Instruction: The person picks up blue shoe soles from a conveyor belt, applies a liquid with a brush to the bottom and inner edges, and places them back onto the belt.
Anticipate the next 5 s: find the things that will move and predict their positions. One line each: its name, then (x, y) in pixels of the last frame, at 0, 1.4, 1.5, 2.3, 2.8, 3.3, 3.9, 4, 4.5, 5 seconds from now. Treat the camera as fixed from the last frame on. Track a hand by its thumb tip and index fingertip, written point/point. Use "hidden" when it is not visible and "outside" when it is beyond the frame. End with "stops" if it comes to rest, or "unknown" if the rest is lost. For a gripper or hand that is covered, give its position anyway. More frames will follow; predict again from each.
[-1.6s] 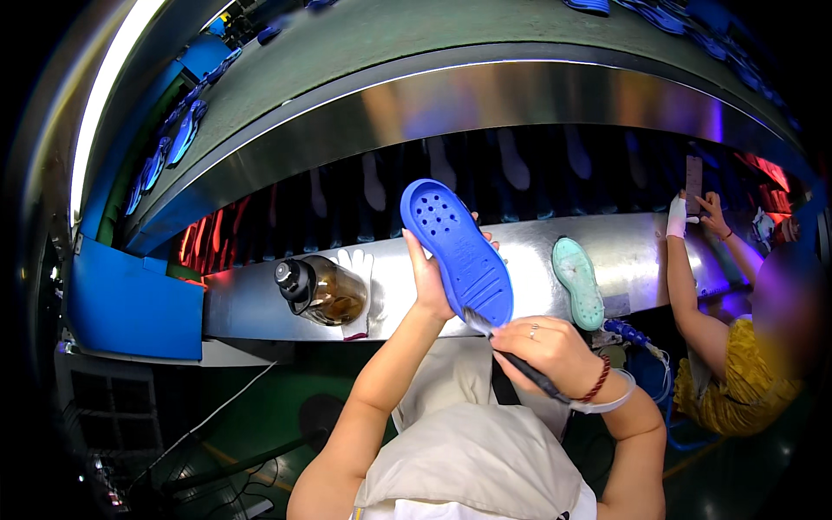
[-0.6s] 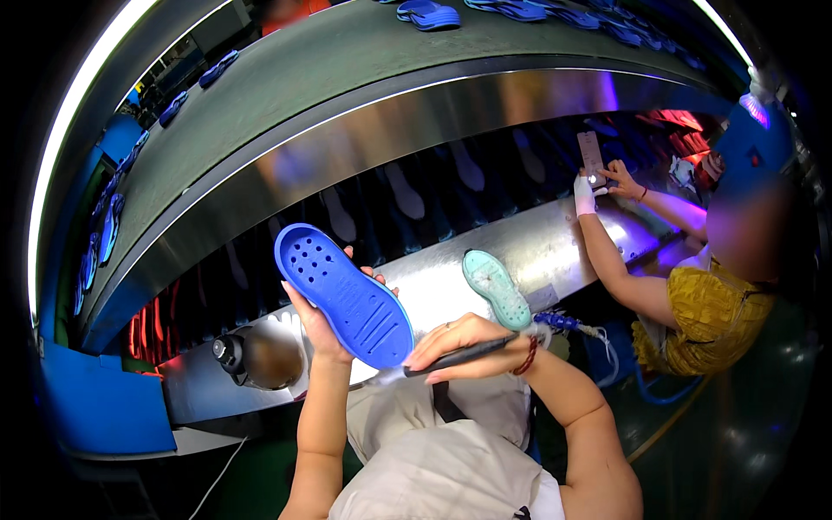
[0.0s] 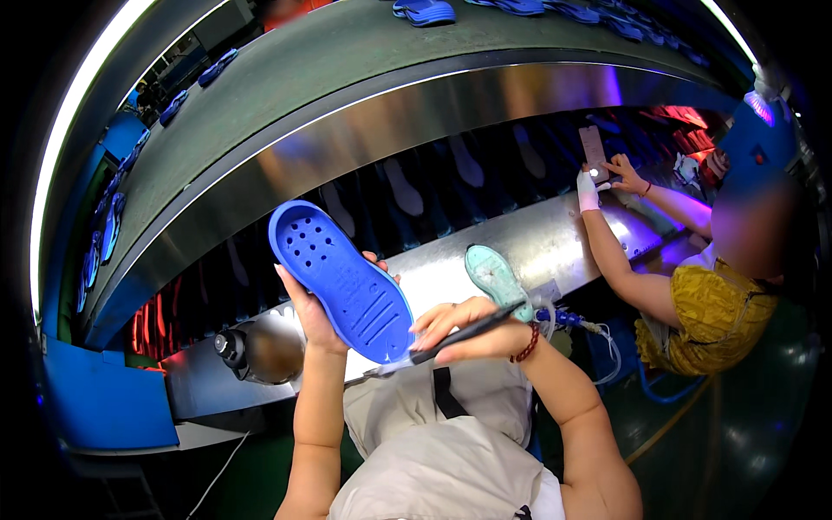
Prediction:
blue shoe sole: (341, 281) (428, 284) (425, 306) (414, 285) (402, 287) (382, 279) (149, 198) (124, 189) (124, 203) (124, 203)
blue shoe sole: (425, 12) (425, 12) (425, 12) (425, 12) (425, 12) (425, 12) (425, 12) (425, 12) (425, 12) outside
black-handled brush with tube: (451, 338) (452, 331) (462, 344) (451, 307) (459, 265) (492, 265) (522, 249) (520, 250) (506, 262) (503, 270)
left hand: (277, 269)/(356, 245) (378, 270)/(414, 272) (389, 283)/(418, 287) (366, 280)/(405, 278) (367, 290)/(400, 284) (340, 289)/(377, 278) (121, 242)/(141, 196) (115, 244)/(130, 203) (189, 155)/(181, 144) (400, 36)/(379, 9)
right hand: (438, 351)/(422, 338) (445, 354)/(429, 342) (453, 358)/(437, 347) (441, 313)/(430, 304) (443, 262)/(442, 255) (489, 257)/(473, 259) (543, 242)/(528, 240) (539, 242)/(525, 241) (512, 252)/(500, 254) (508, 258)/(496, 261)

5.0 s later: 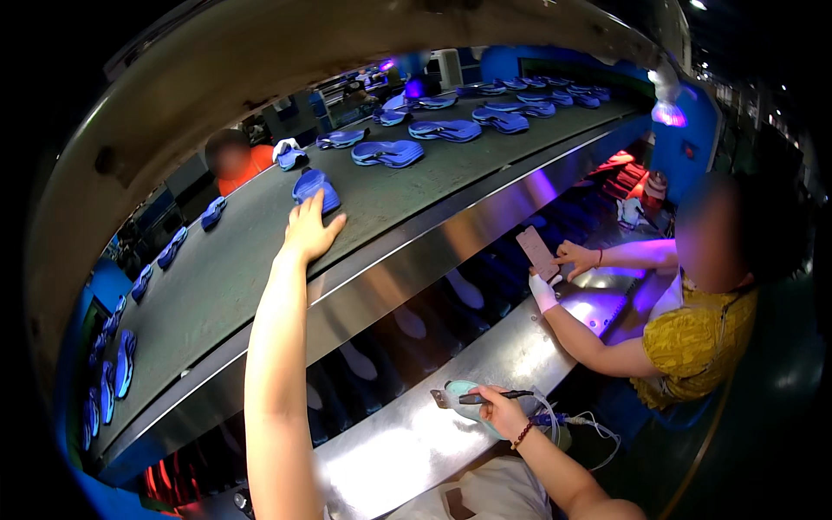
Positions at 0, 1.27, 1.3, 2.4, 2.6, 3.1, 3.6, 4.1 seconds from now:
blue shoe sole: (315, 191) (351, 468) (352, 465) (394, 454) (416, 454) (386, 448) (360, 438) (357, 435)
black-handled brush with tube: (481, 398) (480, 383) (477, 383) (455, 473) (436, 429) (454, 457) (461, 467) (449, 452)
left hand: (334, 213)/(311, 187) (327, 476)/(369, 447) (324, 467)/(368, 443) (352, 454)/(401, 433) (362, 451)/(414, 428) (338, 449)/(394, 423) (309, 446)/(362, 413) (307, 443)/(359, 416)
right hand: (482, 386)/(473, 391) (480, 382)/(472, 376) (477, 384)/(469, 376) (442, 479)/(434, 474) (424, 446)/(415, 440) (438, 467)/(428, 459) (453, 480)/(440, 473) (441, 472)/(425, 463)

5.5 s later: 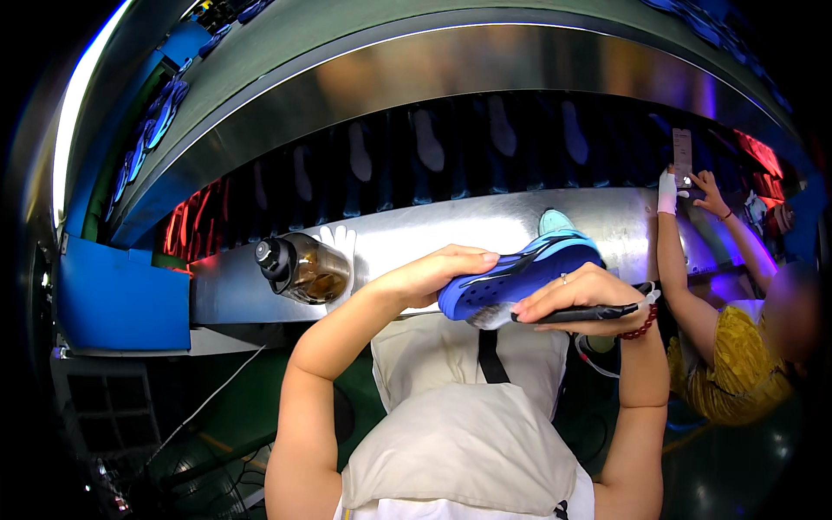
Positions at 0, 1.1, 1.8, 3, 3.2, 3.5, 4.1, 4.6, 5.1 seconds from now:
blue shoe sole: (520, 276) (466, 250) (432, 224) (471, 190) (519, 243) (505, 271) (498, 239) (483, 240) (466, 240)
black-handled brush with tube: (555, 315) (515, 308) (528, 323) (524, 333) (540, 298) (545, 304) (531, 273) (544, 235) (589, 222)
left hand: (489, 251)/(505, 266) (414, 216)/(488, 218) (364, 196)/(454, 182) (424, 186)/(480, 181) (477, 214)/(513, 221) (487, 245)/(507, 254) (456, 219)/(491, 229) (451, 228)/(481, 230) (426, 234)/(455, 234)
right hand: (545, 329)/(532, 317) (503, 309)/(501, 298) (517, 331)/(508, 314) (509, 345)/(496, 331) (525, 318)/(512, 303) (538, 316)/(523, 307) (528, 273)/(516, 263) (530, 231)/(531, 221) (609, 232)/(595, 221)

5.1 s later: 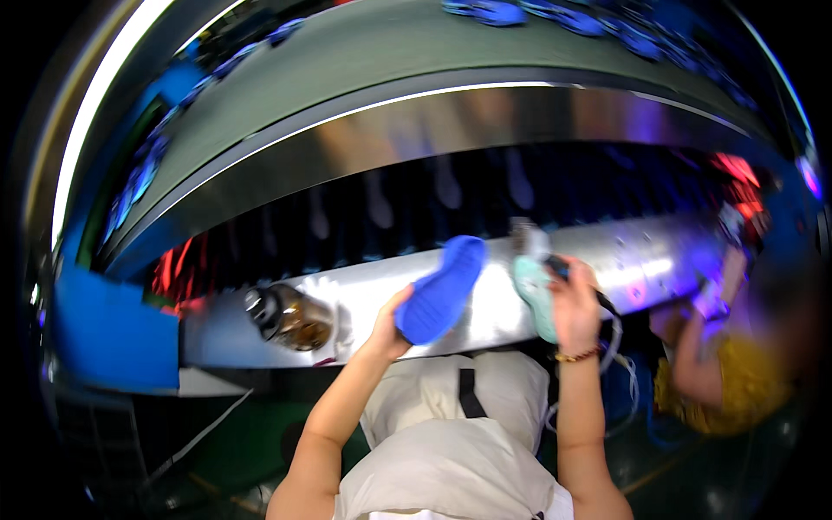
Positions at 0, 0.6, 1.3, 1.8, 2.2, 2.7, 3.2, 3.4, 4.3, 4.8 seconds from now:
blue shoe sole: (441, 290) (172, 133) (175, 141) stops
blue shoe sole: (484, 10) (484, 10) (484, 10) (426, 41) (206, 124) (257, 279) (461, 298) (471, 296) (437, 290) (420, 266)
black-handled brush with tube: (558, 265) (555, 274) (565, 281) (563, 285) (549, 279) (561, 281) (515, 269) (496, 269) (507, 332) (511, 326)
left hand: (403, 285)/(432, 283) (153, 186)/(181, 150) (470, 21)/outside (437, 73)/(408, 66) (216, 130)/(203, 136) (251, 314)/(274, 258) (410, 276)/(479, 279) (418, 274)/(469, 264) (384, 272)/(458, 264) (358, 257)/(439, 240)
right hand: (578, 273)/(564, 263) (575, 273)/(564, 266) (567, 284)/(564, 270) (570, 290)/(556, 283) (556, 281)/(551, 269) (565, 280)/(560, 269) (508, 270)/(504, 260) (481, 272)/(479, 259) (493, 335)/(485, 321) (503, 340)/(498, 324)

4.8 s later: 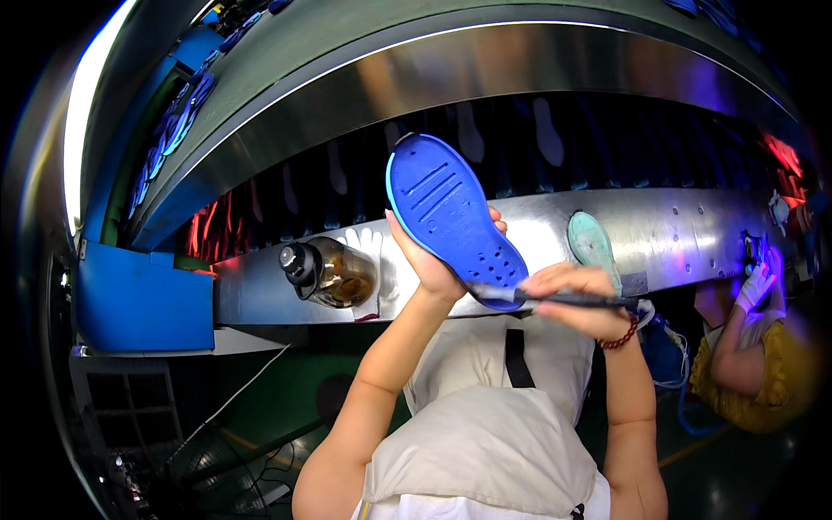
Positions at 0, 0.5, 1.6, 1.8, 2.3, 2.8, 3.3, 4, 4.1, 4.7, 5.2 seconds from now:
blue shoe sole: (455, 222) (488, 212) (525, 231) (535, 255) (523, 293) (511, 293) (506, 224) (499, 222) (499, 222) (504, 219) (504, 226)
black-handled brush with tube: (553, 296) (557, 279) (553, 312) (571, 314) (598, 322) (598, 273) (570, 244) (552, 249) stops
left hand: (384, 213)/(474, 195) (449, 214)/(500, 200) (456, 213)/(517, 231) (484, 214)/(531, 250) (501, 246)/(524, 283) (473, 234)/(498, 275) (401, 224)/(455, 208) (525, 262)/(468, 230) (529, 266)/(470, 231) (496, 246)/(483, 220) (505, 261)/(478, 222)
right hand: (542, 311)/(538, 293) (561, 280)/(555, 269) (544, 323)/(535, 307) (554, 332)/(545, 316) (582, 343)/(566, 328) (593, 295)/(584, 273) (569, 247)/(563, 231) (544, 246)/(542, 235) (546, 245)/(544, 234) (540, 246)/(542, 232) (539, 245)/(541, 234)

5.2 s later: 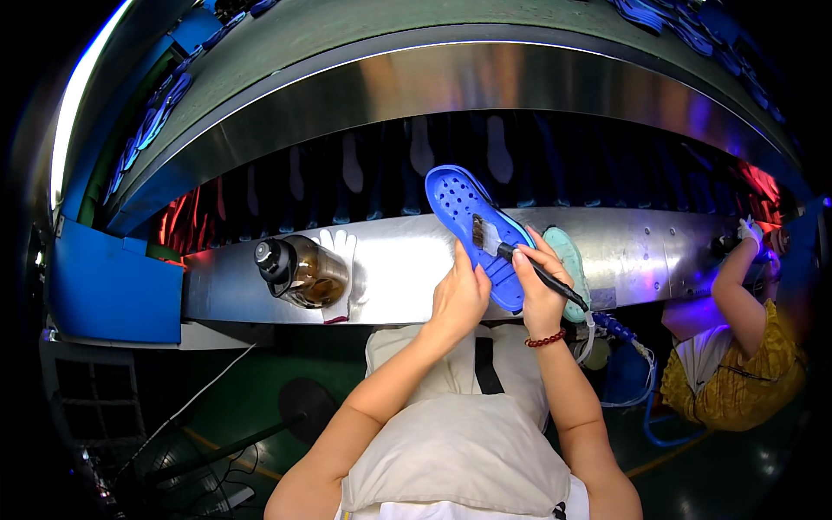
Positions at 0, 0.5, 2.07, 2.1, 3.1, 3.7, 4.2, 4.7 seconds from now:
blue shoe sole: (482, 237) (474, 242) (418, 250) (417, 249) (452, 201) (485, 226) (492, 292) (474, 278)
black-handled brush with tube: (528, 264) (524, 267) (523, 340) (532, 332) (511, 333) (535, 334) (558, 334) (556, 289)
left hand: (481, 271)/(457, 231) (384, 236)/(458, 203) (339, 217)/(419, 184) (338, 215)/(419, 183) (412, 225)/(443, 192) (433, 214)/(483, 216) (478, 260)/(501, 270) (455, 253)/(476, 256)
right hand: (516, 257)/(519, 246) (527, 266)/(521, 256) (507, 340)/(500, 326) (513, 335)/(506, 320) (504, 332)/(498, 316) (511, 347)/(501, 331) (539, 340)/(528, 331) (545, 305)/(536, 291)

